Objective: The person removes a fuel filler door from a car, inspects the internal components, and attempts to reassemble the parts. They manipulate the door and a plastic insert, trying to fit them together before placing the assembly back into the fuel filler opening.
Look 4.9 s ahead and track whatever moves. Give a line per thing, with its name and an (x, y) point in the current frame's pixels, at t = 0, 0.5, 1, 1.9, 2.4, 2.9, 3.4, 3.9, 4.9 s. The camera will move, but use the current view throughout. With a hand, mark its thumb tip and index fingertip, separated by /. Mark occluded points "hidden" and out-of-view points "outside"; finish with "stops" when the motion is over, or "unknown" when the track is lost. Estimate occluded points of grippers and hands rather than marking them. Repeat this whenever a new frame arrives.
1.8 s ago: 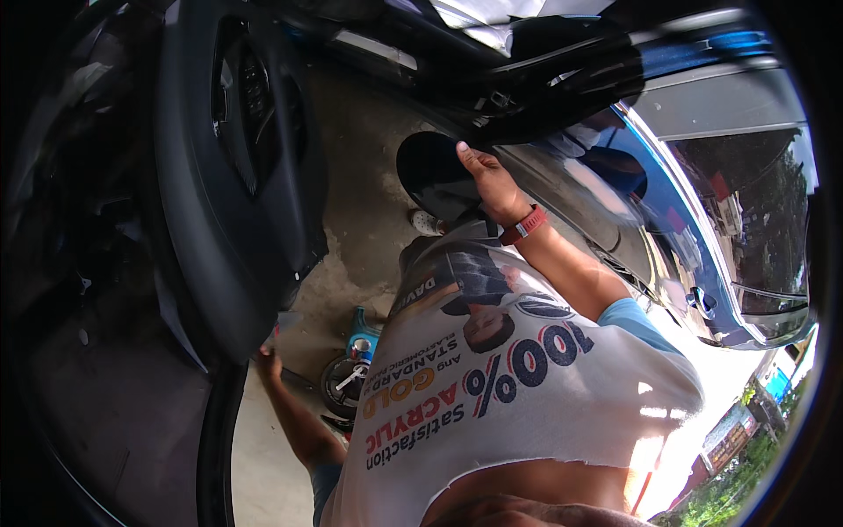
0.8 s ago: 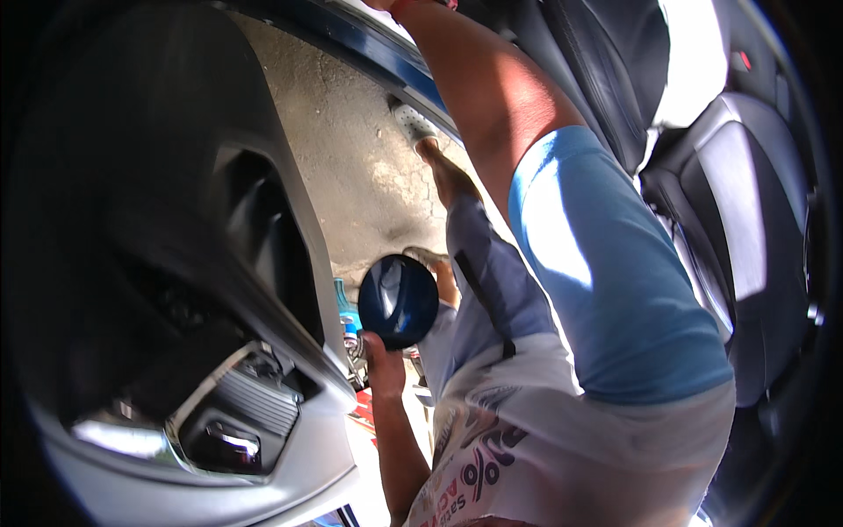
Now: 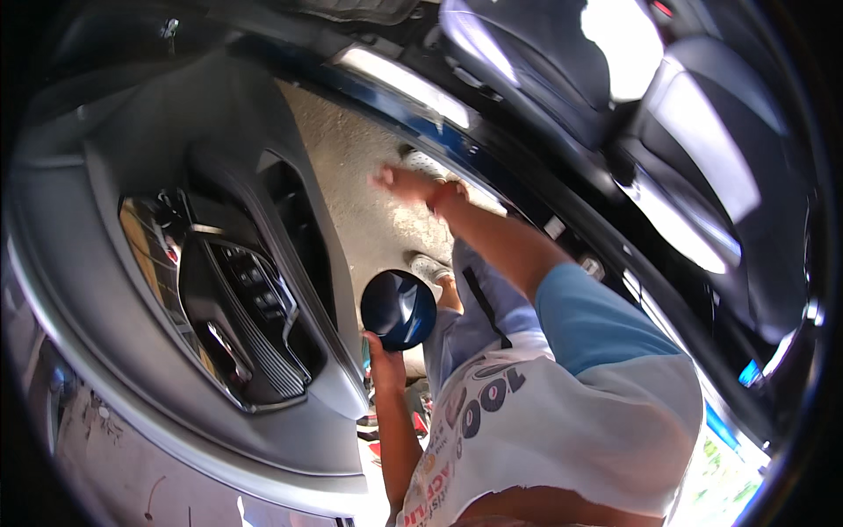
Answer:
round dark blue fuel door cover: (398, 310) (439, 336) (524, 345) (571, 345) (622, 373) (646, 403) (641, 400) (649, 403) (646, 413)
left hand: (362, 334)/(377, 312) (350, 359)/(358, 343) (348, 369)/(352, 356) (457, 349)/(436, 332) (630, 369)/(629, 352) (655, 384)/(644, 371) (675, 368)/(667, 367) (663, 381)/(655, 373) (650, 413)/(656, 404)
right hand: (366, 181)/(380, 170) (450, 324)/(439, 311) (542, 340)/(538, 329) (580, 349)/(574, 345) (625, 382)/(623, 371) (646, 409)/(645, 401) (642, 408)/(642, 401) (653, 406)/(652, 400) (670, 399)/(670, 392)

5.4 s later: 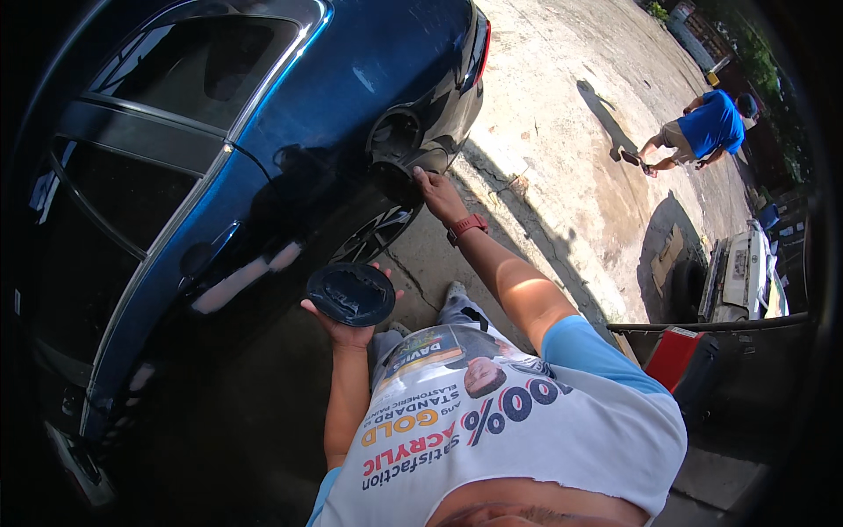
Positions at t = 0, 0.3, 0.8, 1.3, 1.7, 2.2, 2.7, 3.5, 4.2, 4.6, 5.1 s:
round dark blue fuel door cover: (350, 294) (352, 270) (373, 222) (378, 207) (385, 216) (388, 201) (385, 197) (385, 194) (375, 206) (379, 207) (385, 218)
left hand: (299, 306)/(350, 262) (303, 275)/(356, 241) (325, 222)/(369, 197) (337, 195)/(374, 181) (343, 203)/(384, 194) (349, 186)/(385, 179) (347, 179)/(388, 182) (347, 169)/(388, 178) (332, 193)/(372, 183) (334, 196)/(375, 180) (338, 213)/(386, 190)

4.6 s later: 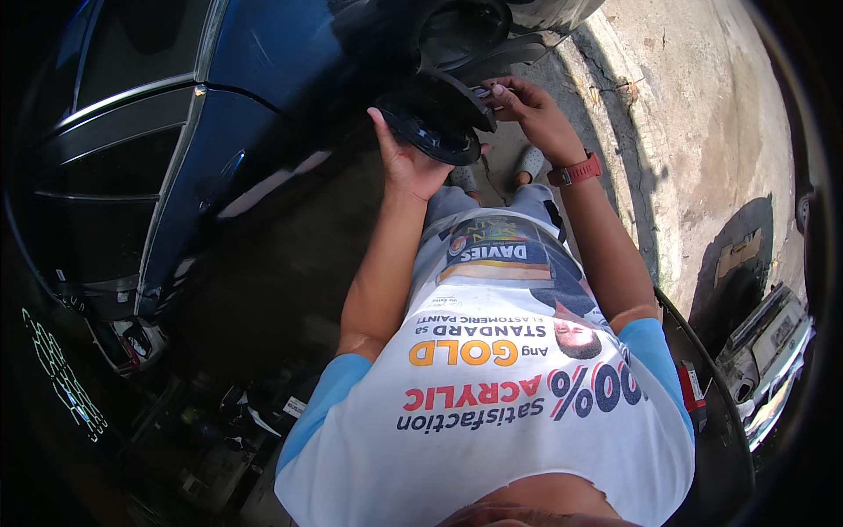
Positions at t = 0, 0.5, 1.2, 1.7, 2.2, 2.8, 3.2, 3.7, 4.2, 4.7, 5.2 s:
round dark blue fuel door cover: (427, 129) (435, 141) (435, 144) (430, 144) (435, 150) stops
black hinged inner fuel flap: (456, 100) (462, 98) (456, 100) (459, 99) (459, 99) (459, 99) (459, 99) (465, 96) (474, 88) stops
left hand: (361, 114)/(430, 85) (373, 128)/(445, 101) (373, 130)/(446, 109) (369, 128)/(440, 105) (378, 135)/(444, 119) (376, 136)/(444, 121) (376, 134)/(445, 119) (383, 137)/(442, 124) (381, 140)/(441, 127) (381, 138)/(441, 127) (382, 133)/(448, 127)
right hand: (497, 89)/(483, 85) (510, 87)/(500, 84) (463, 52)/(471, 59) (518, 71)/(521, 67) (574, 133)/(577, 131) (566, 106)/(553, 102) (532, 112)/(532, 88) (510, 115)/(513, 92) (517, 97)/(523, 85) (560, 87)/(554, 87) (569, 95)/(570, 84)

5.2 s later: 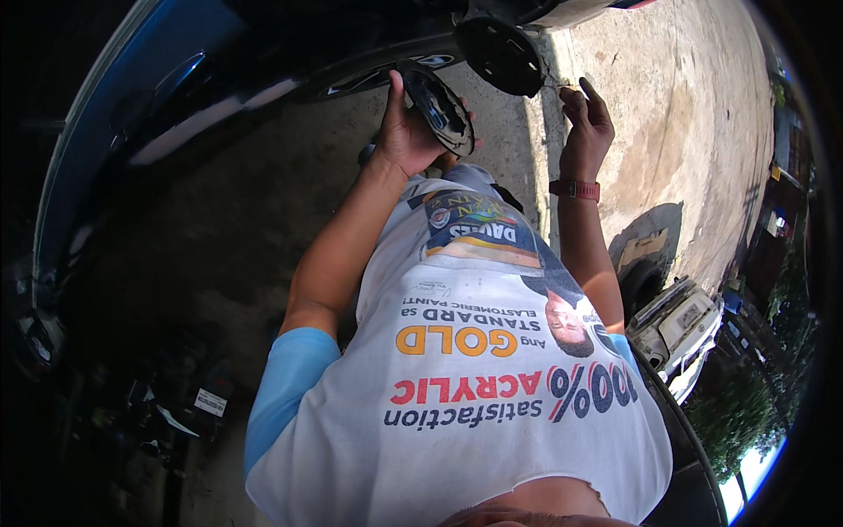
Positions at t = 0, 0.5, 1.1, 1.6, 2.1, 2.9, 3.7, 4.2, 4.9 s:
round dark blue fuel door cover: (439, 111) (436, 109) (438, 95) (451, 92) (452, 90) (458, 94) (459, 95) (439, 89) (441, 100)
black hinged inner fuel flap: (501, 57) (499, 58) (491, 61) (487, 62) (487, 63) (495, 64) (490, 65) (492, 64) (484, 63)
left hand: (379, 75)/(455, 87) (371, 75)/(455, 75) (376, 60)/(454, 56) (399, 53)/(464, 53) (397, 51)/(466, 52) (395, 59)/(477, 51) (399, 66)/(475, 51) (375, 85)/(430, 53) (375, 107)/(441, 58)
right hand: (579, 92)/(577, 82) (557, 78)/(535, 68) (545, 84)/(521, 73) (541, 85)/(516, 74) (539, 87)/(514, 75) (554, 81)/(531, 78) (550, 82)/(527, 79) (537, 80)/(509, 77) (533, 74)/(506, 78)

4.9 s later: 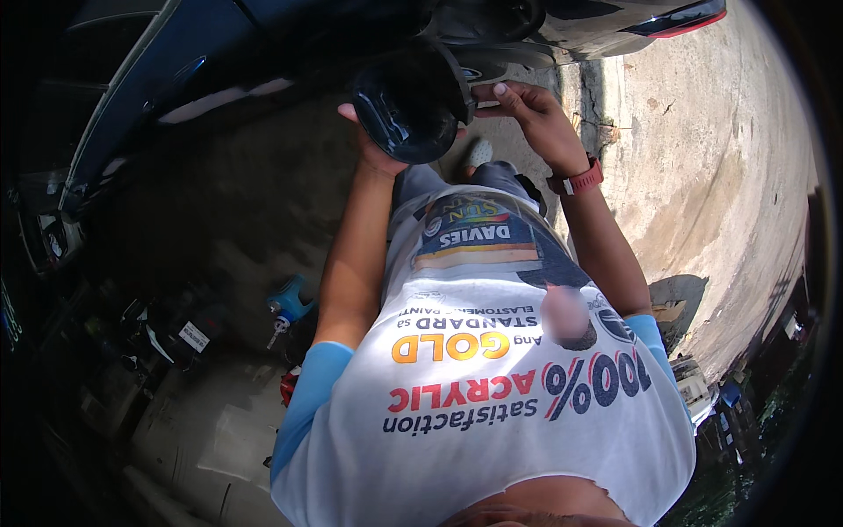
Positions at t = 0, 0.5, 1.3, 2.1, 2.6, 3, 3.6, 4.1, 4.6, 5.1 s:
round dark blue fuel door cover: (404, 108) (410, 118) (415, 107) (424, 97) (426, 85) (429, 83) (418, 84) (416, 82) (417, 81) (444, 72)
black hinged inner fuel flap: (448, 75) (454, 76) (475, 70) (454, 76) (447, 77) (445, 77) (439, 81) (439, 81) (439, 79) (461, 65)
left hand: (335, 108)/(417, 67) (345, 104)/(425, 68) (358, 93)/(436, 60) (365, 70)/(449, 63) (375, 48)/(453, 65) (387, 35)/(450, 63) (380, 29)/(444, 64) (385, 31)/(435, 58) (382, 25)/(437, 63) (384, 22)/(443, 46)
right hand: (498, 89)/(477, 92) (511, 80)/(494, 90) (523, 79)/(513, 87) (502, 85)/(487, 91) (484, 92)/(479, 94) (471, 98)/(469, 102) (461, 96)/(452, 103) (461, 94)/(454, 105) (455, 99)/(452, 107) (465, 107)/(478, 80)

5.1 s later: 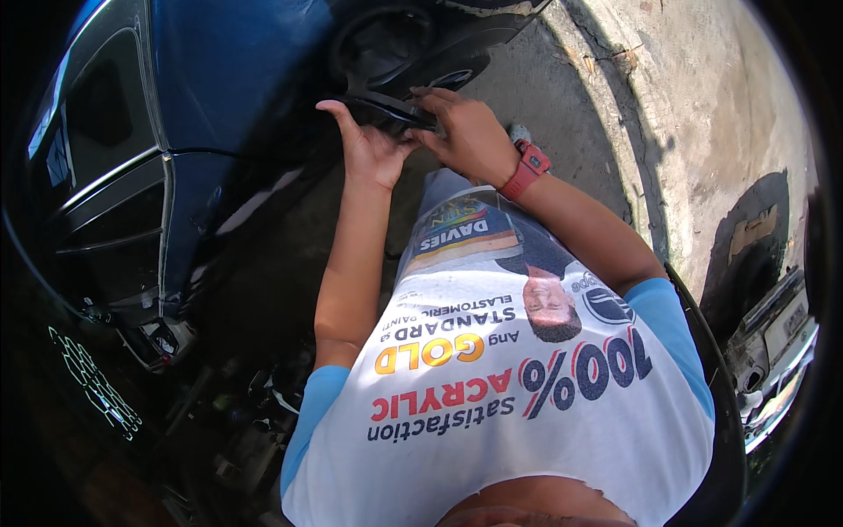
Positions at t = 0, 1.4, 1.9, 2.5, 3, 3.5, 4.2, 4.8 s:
round dark blue fuel door cover: (387, 113) (409, 82) (404, 90) (390, 137) (385, 180) (403, 153) (423, 187) (431, 171)
black hinged inner fuel flap: (394, 101) (414, 61) (406, 72) (394, 94) (408, 90) (423, 84) (408, 96) (410, 80)
left hand: (315, 107)/(383, 87) (361, 80)/(404, 70) (348, 99)/(404, 73) (331, 155)/(377, 108) (333, 197)/(377, 132) (356, 163)/(394, 115) (391, 201)/(401, 146) (401, 185)/(403, 137)
right hand: (417, 134)/(418, 104) (434, 96)/(439, 68) (431, 120)/(434, 70) (435, 106)/(429, 83) (445, 92)/(438, 79) (460, 82)/(455, 80) (436, 72)/(433, 76) (437, 68)/(435, 73)

